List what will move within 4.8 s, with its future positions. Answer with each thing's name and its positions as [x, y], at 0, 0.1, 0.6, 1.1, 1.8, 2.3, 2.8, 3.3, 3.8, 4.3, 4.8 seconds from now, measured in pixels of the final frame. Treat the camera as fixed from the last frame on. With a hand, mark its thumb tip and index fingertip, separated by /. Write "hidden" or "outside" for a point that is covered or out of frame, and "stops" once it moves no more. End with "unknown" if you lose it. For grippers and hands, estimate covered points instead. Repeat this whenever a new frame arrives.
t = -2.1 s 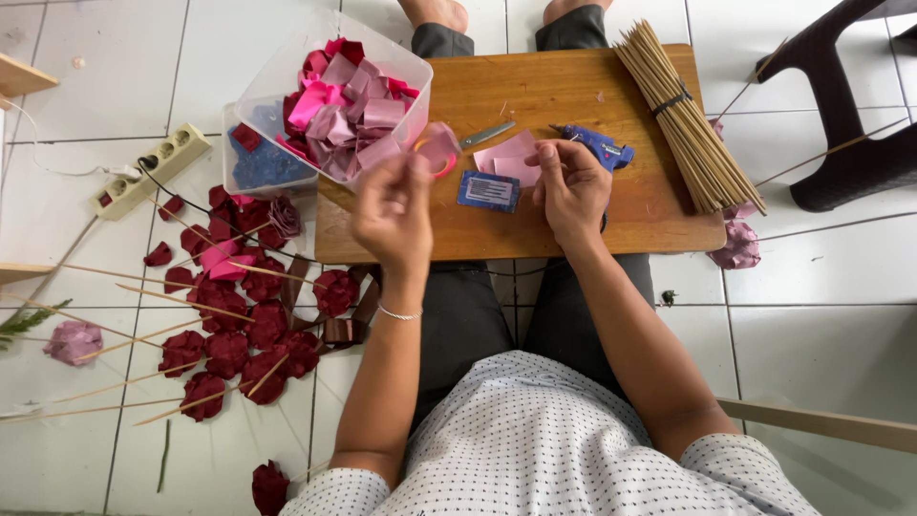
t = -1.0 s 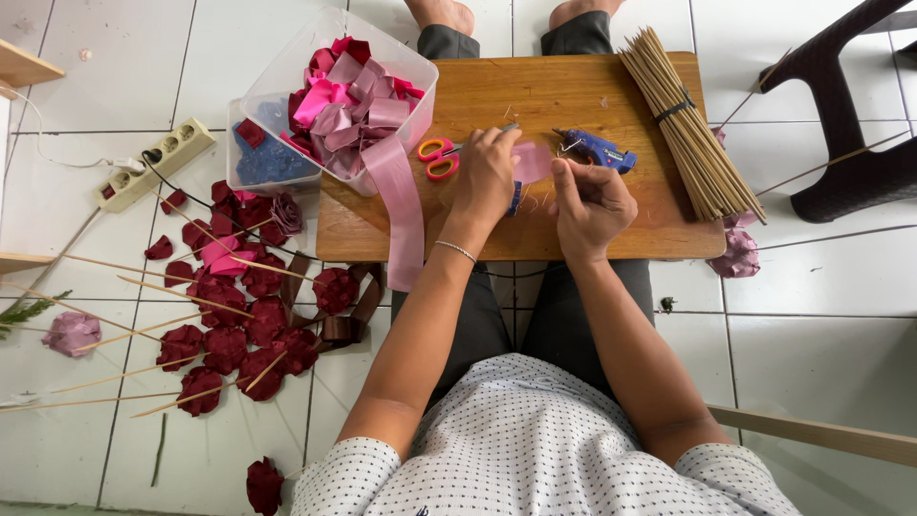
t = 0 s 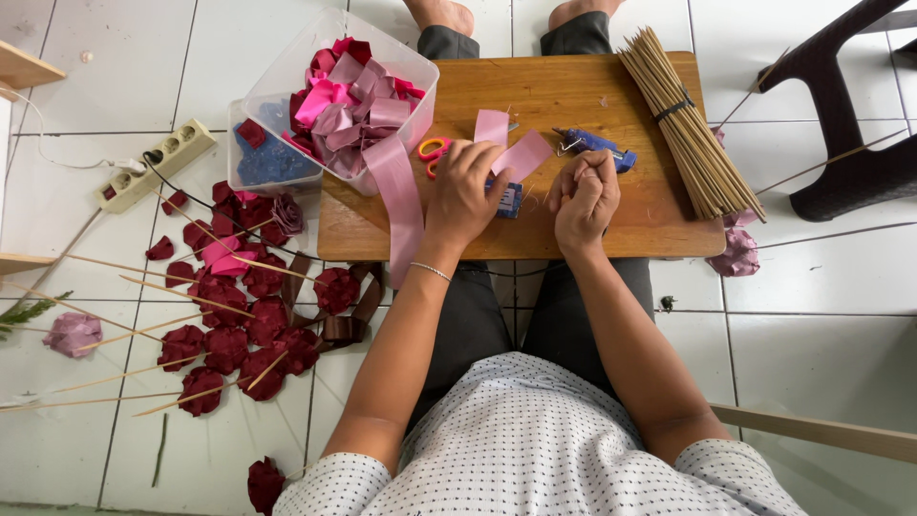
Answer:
blue hot glue gun: [599, 146] [599, 146] [599, 146] [599, 146] [599, 146] [599, 146] [599, 146] [592, 146] [585, 150] [545, 167] [542, 167]
short pink ribbon piece: [523, 156] [524, 157] [513, 156] [511, 158] [520, 154] [520, 161] [486, 149] [477, 148] [470, 141] stops
left hand: [510, 168]/[504, 148] [515, 175]/[508, 154] [496, 171]/[500, 143] [505, 175]/[498, 152] [499, 160]/[506, 151] [508, 173]/[505, 142] [482, 156]/[474, 150] [469, 149]/[465, 148] [466, 141]/[464, 146] [462, 139]/[461, 140] [462, 138]/[459, 137]
right hand: [589, 167]/[574, 179] [595, 162]/[566, 180] [539, 158]/[553, 162] [530, 173]/[527, 168] [521, 164]/[533, 163] [516, 168]/[540, 171] [575, 162]/[591, 163] [598, 185]/[623, 166] [585, 167]/[557, 174] [536, 182]/[547, 198] [533, 181]/[549, 201]

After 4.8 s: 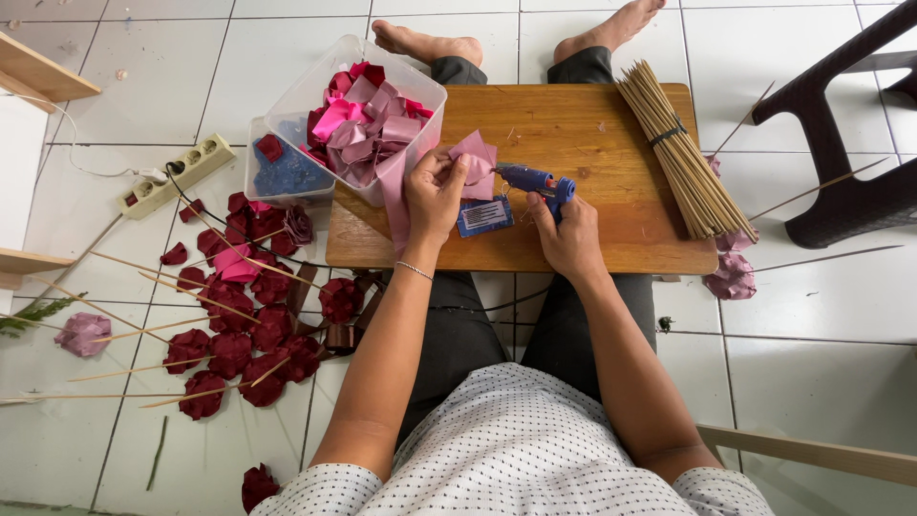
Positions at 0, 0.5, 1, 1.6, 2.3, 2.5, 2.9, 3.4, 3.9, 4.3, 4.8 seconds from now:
blue hot glue gun: [539, 183] [555, 174] [558, 176] [571, 167] [577, 165] [587, 173] stops
short pink ribbon piece: [473, 158] [473, 153] [488, 177] [490, 176] [496, 173] [496, 166] [496, 168] [483, 173] [480, 172] [490, 175] [490, 174]
left hand: [465, 154]/[462, 154] [466, 157]/[465, 157] [482, 168]/[481, 179] [486, 167]/[485, 171] [474, 162]/[470, 159] [477, 159]/[474, 157] [477, 160]/[474, 160] [469, 164]/[463, 168] [465, 164]/[462, 168] [480, 167]/[474, 169] [470, 162]/[455, 146]
right hand: [531, 195]/[546, 215] [544, 187]/[540, 207] [552, 187]/[548, 214] [562, 181]/[551, 192] [583, 175]/[594, 176] [528, 170]/[540, 162] [521, 170]/[522, 164] [511, 187]/[505, 179] [508, 185]/[500, 177] [510, 177]/[509, 177] [510, 176]/[508, 178]

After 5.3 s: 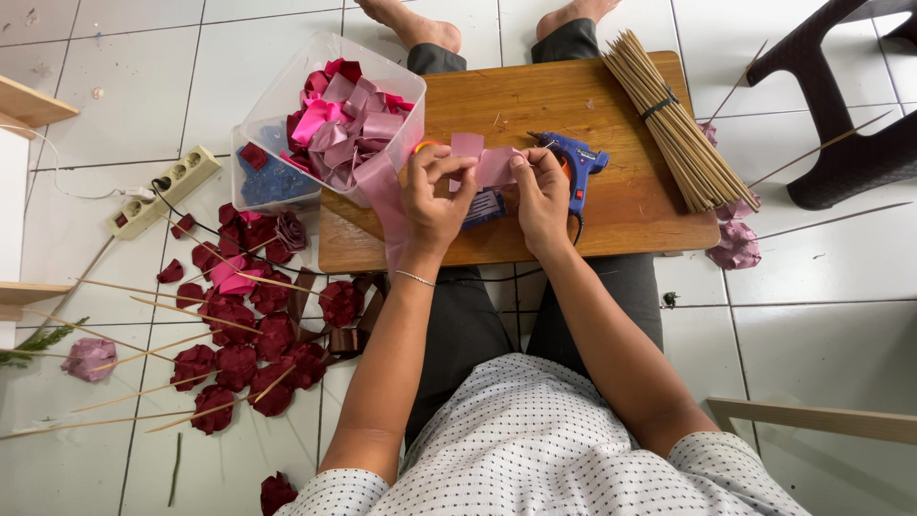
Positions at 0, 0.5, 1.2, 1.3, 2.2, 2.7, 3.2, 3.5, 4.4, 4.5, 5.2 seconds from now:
blue hot glue gun: [577, 155] [577, 155] [577, 155] [577, 155] [571, 153] [563, 127] [562, 137] [530, 163] [523, 165] [522, 162] [536, 154]
short pink ribbon piece: [494, 166] [502, 165] [493, 174] [493, 173] [487, 161] [474, 148] [467, 142] [465, 141] [464, 145] [463, 148] [477, 149]
left hand: [469, 166]/[451, 150] [483, 171]/[481, 158] [477, 172]/[463, 147] [476, 169]/[464, 150] [466, 160]/[466, 147] [455, 157]/[454, 154] [450, 154]/[449, 150] [452, 155]/[449, 152] [450, 152]/[446, 150] [449, 152]/[446, 148] [456, 159]/[452, 157]
right hand: [518, 156]/[516, 159] [524, 155]/[523, 157] [515, 165]/[513, 167] [516, 166]/[513, 166] [562, 169]/[593, 163] [558, 161]/[599, 145] [553, 153]/[543, 149] [522, 175]/[536, 182] [513, 176]/[529, 178] [511, 174]/[528, 177] [532, 170]/[543, 182]

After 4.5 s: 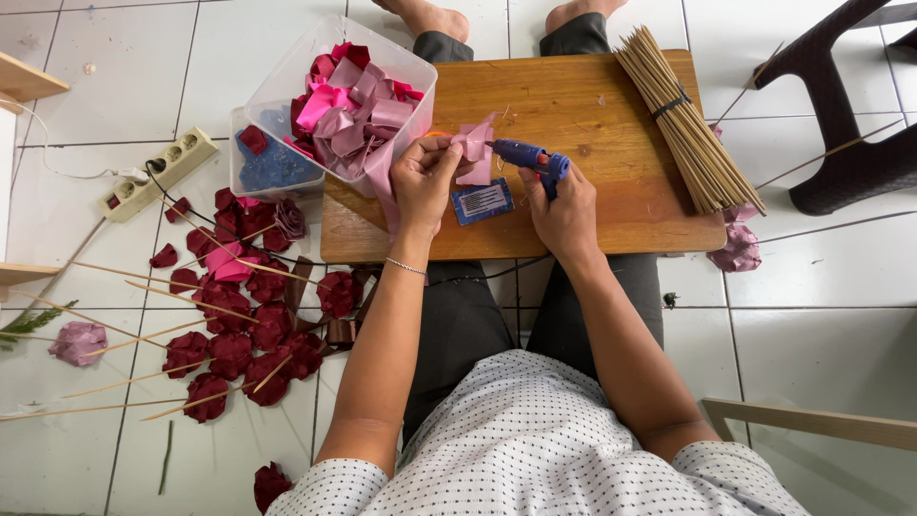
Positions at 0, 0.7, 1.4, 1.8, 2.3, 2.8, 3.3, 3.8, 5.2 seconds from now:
blue hot glue gun: [533, 158] [549, 150] [554, 143] [582, 150] [566, 144] [586, 151] stops
short pink ribbon piece: [473, 140] [487, 142] [482, 139] [477, 139] [494, 131] [508, 151] stops
left hand: [458, 144]/[455, 140] [465, 152]/[461, 149] [467, 150]/[463, 148] [465, 146]/[458, 143] [484, 150]/[475, 147] [501, 172]/[493, 167] [498, 174]/[489, 171] [512, 189]/[491, 169] [500, 180]/[469, 154]
right hand: [522, 170]/[538, 173] [543, 166]/[553, 178] [547, 156]/[557, 176] [571, 164]/[580, 178] [550, 160]/[561, 147] [521, 175]/[519, 175] [516, 170]/[523, 172] [515, 172]/[549, 173] [515, 172]/[561, 162]

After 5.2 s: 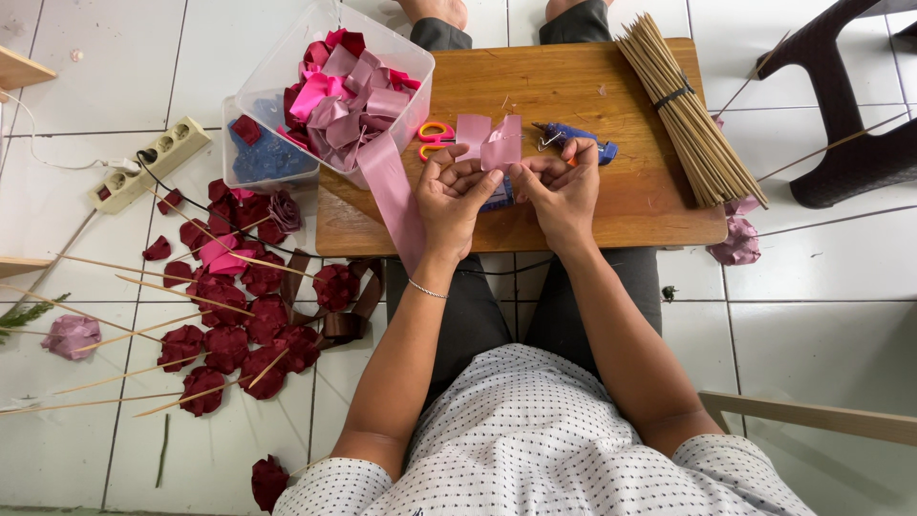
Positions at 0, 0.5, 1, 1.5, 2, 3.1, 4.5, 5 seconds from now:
short pink ribbon piece: [502, 145] [499, 149] [498, 167] [509, 167] [518, 154] [524, 165] [502, 166] [505, 169]
left hand: [499, 172]/[467, 146] [500, 173]/[465, 147] [475, 165]/[458, 149] [496, 173]/[468, 149] [499, 173]/[477, 144] [507, 183]/[470, 140] [497, 174]/[453, 143] [493, 170]/[463, 146]
right hand: [514, 165]/[561, 154] [509, 169]/[553, 148] [512, 178]/[547, 148] [535, 154]/[562, 139] [515, 167]/[552, 150] [509, 168]/[555, 163] [532, 157]/[551, 152] [523, 162]/[553, 149]

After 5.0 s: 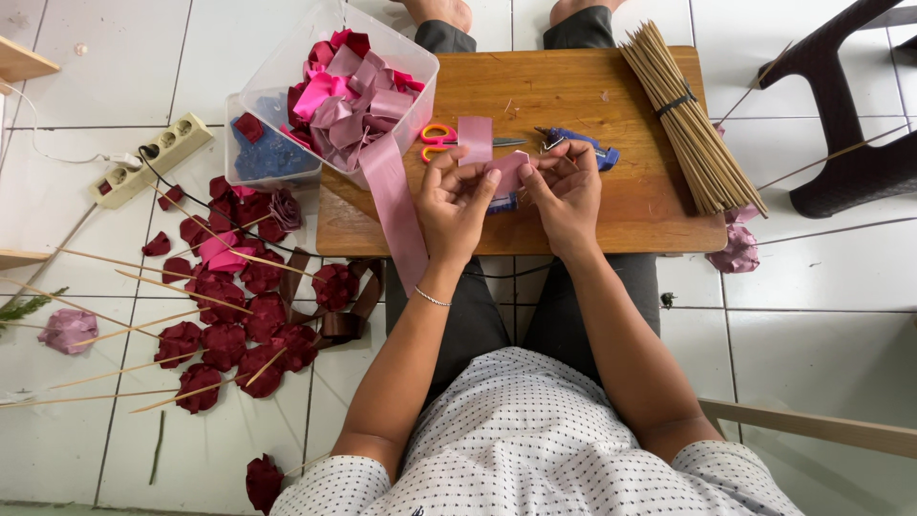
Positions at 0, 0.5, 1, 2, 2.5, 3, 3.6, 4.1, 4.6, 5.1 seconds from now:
blue hot glue gun: [587, 146] [587, 146] [587, 146] [594, 130] [547, 161] [542, 161] [559, 151] [550, 162] [547, 157] [603, 141]
short pink ribbon piece: [507, 172] [412, 127] hidden hidden hidden hidden hidden hidden hidden hidden
short pink ribbon piece: [474, 140] [474, 140] [479, 143] [470, 154] [462, 154] [461, 154] [469, 162] [489, 177] [488, 176] [473, 160]
left hand: [496, 172]/[466, 147] [417, 110]/[413, 104] [471, 147]/[454, 113] [469, 156]/[452, 145] [455, 149]/[442, 142] [454, 149]/[441, 141] [458, 155]/[454, 144] [482, 168]/[482, 170] [485, 166]/[487, 167] [471, 160]/[465, 152]
right hand: [526, 165]/[555, 153] [521, 167]/[535, 165] [517, 173]/[528, 166] [575, 161]/[599, 149] [542, 178]/[557, 182] [535, 176]/[551, 181] [558, 165]/[562, 172] [543, 175]/[553, 182] [544, 172]/[553, 174] [590, 156]/[598, 174]

